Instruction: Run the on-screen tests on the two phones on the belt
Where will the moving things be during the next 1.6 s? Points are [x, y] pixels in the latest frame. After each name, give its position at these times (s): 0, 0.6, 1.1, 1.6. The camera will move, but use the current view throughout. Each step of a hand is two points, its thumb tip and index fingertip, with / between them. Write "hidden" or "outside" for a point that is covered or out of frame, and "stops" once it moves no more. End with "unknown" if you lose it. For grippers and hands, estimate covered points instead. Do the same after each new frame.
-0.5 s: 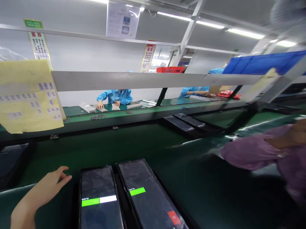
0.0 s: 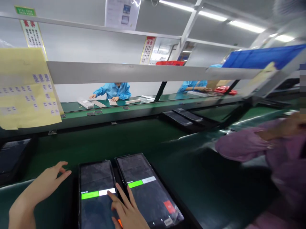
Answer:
left hand: [69, 170]/[67, 165] [70, 167]/[67, 164] [72, 168]/[68, 164] [80, 182]/[78, 157]
right hand: [119, 217]/[113, 214] [154, 187]/[148, 179] [159, 186]/[157, 186] [146, 194]/[140, 189]

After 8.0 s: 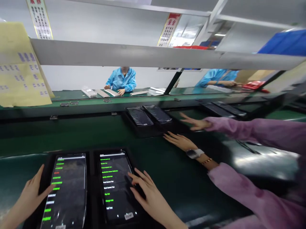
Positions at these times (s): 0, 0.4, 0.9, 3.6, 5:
left hand: [50, 185]/[42, 166] [50, 176]/[43, 170] [54, 173]/[46, 167] [52, 178]/[47, 169] [71, 163]/[70, 152]
right hand: [133, 188]/[132, 188] [127, 180]/[126, 181] [128, 180]/[127, 181] [146, 173]/[146, 173] [118, 192]/[117, 163]

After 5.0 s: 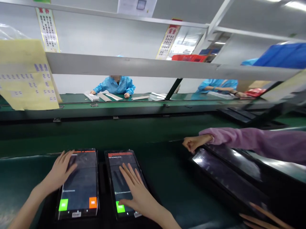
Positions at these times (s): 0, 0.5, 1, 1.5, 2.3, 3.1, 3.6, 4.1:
left hand: [75, 165]/[74, 153] [60, 196]/[59, 175] [66, 180]/[64, 165] [69, 179]/[70, 164] [67, 172]/[65, 162] [69, 172]/[62, 159] [67, 171]/[62, 160] [90, 152]/[90, 147]
right hand: [120, 195]/[119, 166] [130, 175]/[125, 173] [127, 176]/[125, 175] [129, 176]/[128, 177] [128, 184]/[123, 187] [128, 184]/[121, 185] [126, 181]/[119, 178] [119, 185]/[116, 188]

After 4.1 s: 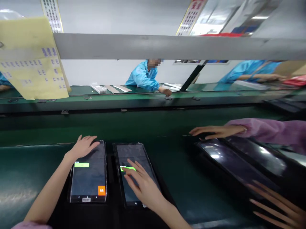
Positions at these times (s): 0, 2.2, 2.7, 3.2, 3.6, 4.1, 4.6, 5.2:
left hand: [98, 143]/[97, 138] [58, 162]/[54, 160] [60, 152]/[55, 157] [95, 172]/[95, 165] [100, 176]/[101, 179] [106, 179]/[106, 182] [104, 167]/[104, 173] [103, 168]/[105, 172]

